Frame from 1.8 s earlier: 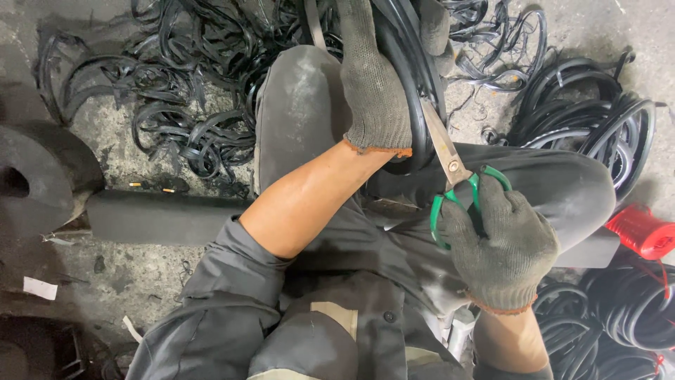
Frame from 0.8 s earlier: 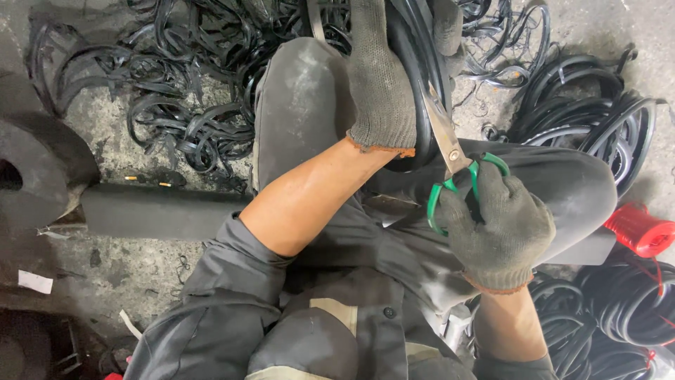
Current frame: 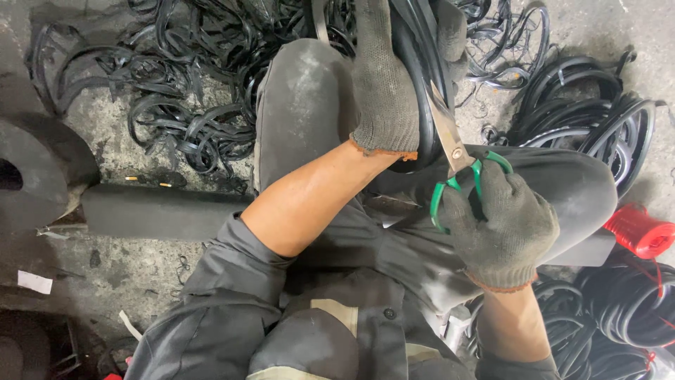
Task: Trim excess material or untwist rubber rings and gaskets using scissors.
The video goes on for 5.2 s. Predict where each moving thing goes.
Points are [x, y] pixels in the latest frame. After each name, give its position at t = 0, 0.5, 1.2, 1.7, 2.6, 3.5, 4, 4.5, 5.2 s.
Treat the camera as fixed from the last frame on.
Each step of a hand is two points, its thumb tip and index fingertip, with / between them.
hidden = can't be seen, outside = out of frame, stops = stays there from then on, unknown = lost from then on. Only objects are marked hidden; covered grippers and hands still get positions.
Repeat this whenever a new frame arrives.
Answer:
green-handled scissors: [457, 155] [457, 155] [467, 157] [466, 144] [628, 85] [522, 173] [521, 193] [522, 174] [553, 149]
black rubber ring: [422, 61] [428, 59] [434, 58] [431, 57] [463, 57] [523, 36] [541, 62] [530, 60] [522, 61]
left hand: [374, 7]/[425, 21] [400, 36]/[406, 16] [404, 35]/[414, 14] [403, 25]/[431, 33] [432, 24]/[489, 41] [499, 47]/[510, 20] [523, 87]/[527, 57] [513, 80]/[509, 56] [517, 98]/[512, 69]
right hand: [444, 189]/[481, 165] [446, 189]/[484, 158] [457, 189]/[490, 163] [454, 178]/[482, 173] [586, 114]/[576, 111] [511, 202]/[531, 191] [504, 219]/[542, 206] [507, 206]/[544, 189] [533, 179]/[570, 168]

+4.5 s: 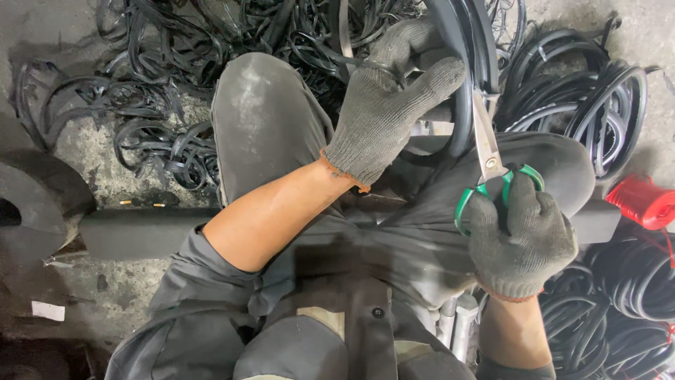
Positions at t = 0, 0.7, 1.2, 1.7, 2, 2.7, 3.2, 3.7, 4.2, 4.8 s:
green-handled scissors: [491, 165] [507, 141] [523, 136] [508, 166] [499, 167] [488, 156] [491, 149] [494, 157] [491, 148] [491, 141]
black rubber ring: [472, 53] [468, 54] [469, 67] [465, 58] [465, 50] stops
left hand: [457, 76]/[453, 50] [467, 92]/[462, 62] [475, 103]/[475, 74] [444, 58]/[450, 31] [441, 55]/[446, 41] [444, 54]/[447, 48] [444, 52]/[443, 44] [447, 59]/[445, 59] [440, 64]/[438, 44] [441, 64]/[445, 44]
right hand: [481, 199]/[514, 178] [490, 173]/[528, 159] [518, 179]/[545, 153] [493, 195]/[527, 175] [489, 198]/[512, 185] [475, 188]/[512, 167] [478, 182]/[514, 160] [483, 190]/[507, 176] [476, 182]/[513, 158] [474, 176]/[516, 151]

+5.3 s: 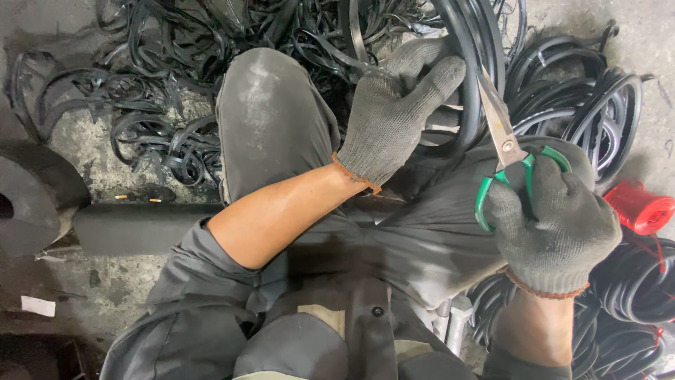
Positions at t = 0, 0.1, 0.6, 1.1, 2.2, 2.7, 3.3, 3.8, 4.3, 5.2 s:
green-handled scissors: [507, 147] [508, 147] [491, 160] [493, 151] [511, 147] [512, 146] [520, 164] [525, 159] [553, 155] [525, 168]
black rubber ring: [477, 55] [477, 55] [476, 54] [473, 54] [488, 55] [488, 57] [494, 58] [490, 64] [483, 71] [483, 59]
left hand: [456, 69]/[459, 45] [456, 70]/[460, 49] [452, 62]/[456, 54] [448, 56]/[454, 50] [463, 84]/[469, 61] [463, 86]/[463, 61] [474, 97]/[480, 74] [477, 105]/[483, 87] [489, 119]/[492, 107] [463, 64]/[475, 45]
right hand: [486, 178]/[526, 170] [486, 176]/[525, 168] [477, 192]/[516, 164] [470, 184]/[521, 162] [489, 176]/[527, 165] [488, 178]/[530, 163] [500, 192]/[530, 189] [512, 193]/[543, 181] [547, 198]/[569, 169] [517, 196]/[549, 180]

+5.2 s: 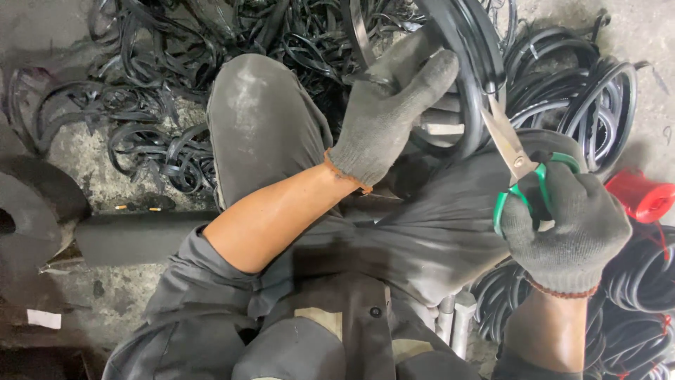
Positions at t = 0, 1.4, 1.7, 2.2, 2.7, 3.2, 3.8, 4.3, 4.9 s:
green-handled scissors: [519, 163] [499, 149] [498, 143] [499, 140] [504, 146] [503, 135] [553, 136] [440, 166] [443, 152]
black rubber ring: [471, 55] [465, 53] [470, 52] [468, 53] [473, 54] [466, 53] [471, 64] [414, 48] [430, 58]
left hand: [451, 61]/[463, 41] [446, 60]/[452, 52] [449, 66]/[454, 58] [447, 68]/[455, 71] [452, 75]/[460, 70] [455, 85]/[463, 73] [455, 88]/[464, 67] [393, 38]/[404, 17] [414, 56]/[423, 38]
right hand: [512, 191]/[543, 175] [479, 176]/[513, 164] [485, 176]/[517, 153] [477, 170]/[521, 151] [483, 173]/[522, 165] [481, 167]/[526, 147] [517, 168]/[537, 164] [435, 195]/[447, 178] [428, 187]/[453, 162]

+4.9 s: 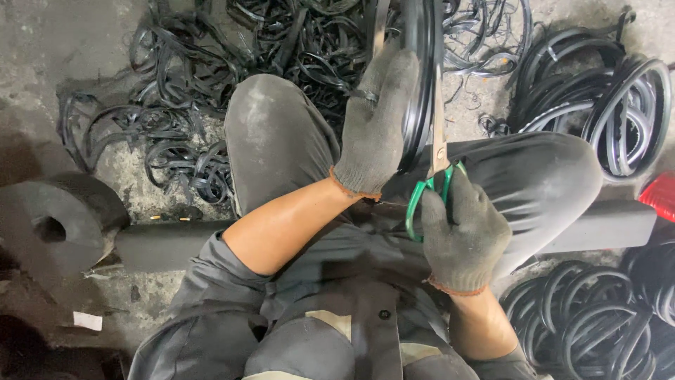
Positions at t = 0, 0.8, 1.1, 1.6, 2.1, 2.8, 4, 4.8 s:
green-handled scissors: [440, 156] [421, 185] [414, 184] [419, 175] [423, 165] [460, 155] [434, 151] [415, 178]
black rubber ring: [421, 69] [399, 75] [388, 74] [393, 75] [398, 74] [412, 77] [415, 74] [392, 75]
left hand: [403, 68]/[414, 50] [381, 43]/[395, 29] [366, 29]/[384, 31] [377, 28]/[391, 28] [385, 38]/[397, 42] [398, 40]/[412, 45] [398, 33]/[410, 33] [372, 19]/[391, 33]
right hand: [428, 192]/[451, 166] [420, 214]/[432, 190] [408, 211]/[423, 188] [411, 206]/[432, 179] [416, 200]/[435, 173] [462, 188]/[455, 171] [424, 186]/[439, 165] [409, 209]/[429, 184]

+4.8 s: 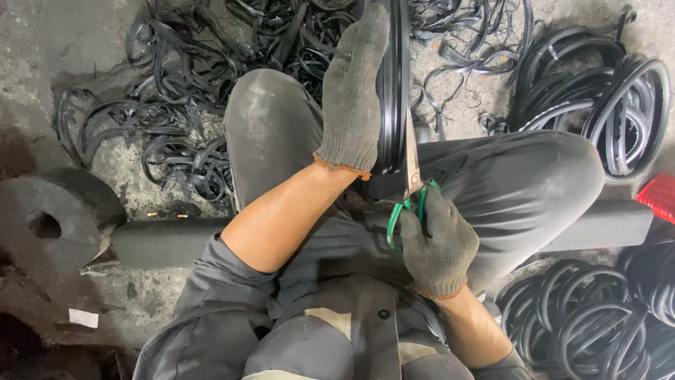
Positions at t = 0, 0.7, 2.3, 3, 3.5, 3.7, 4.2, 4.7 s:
green-handled scissors: [415, 178] [421, 163] hidden [409, 185] [406, 191] [409, 185] [409, 181] [413, 168]
black rubber ring: [393, 76] [398, 72] [392, 63] [380, 59] [374, 59] [377, 64] [379, 68] [383, 68]
left hand: [374, 19]/[393, 33] [383, 36]/[394, 28] [380, 11]/[392, 1] [359, 13]/[381, 19] [349, 2]/[375, 8] [352, 7]/[373, 5] [354, 8]/[377, 12] [364, 17]/[380, 18]

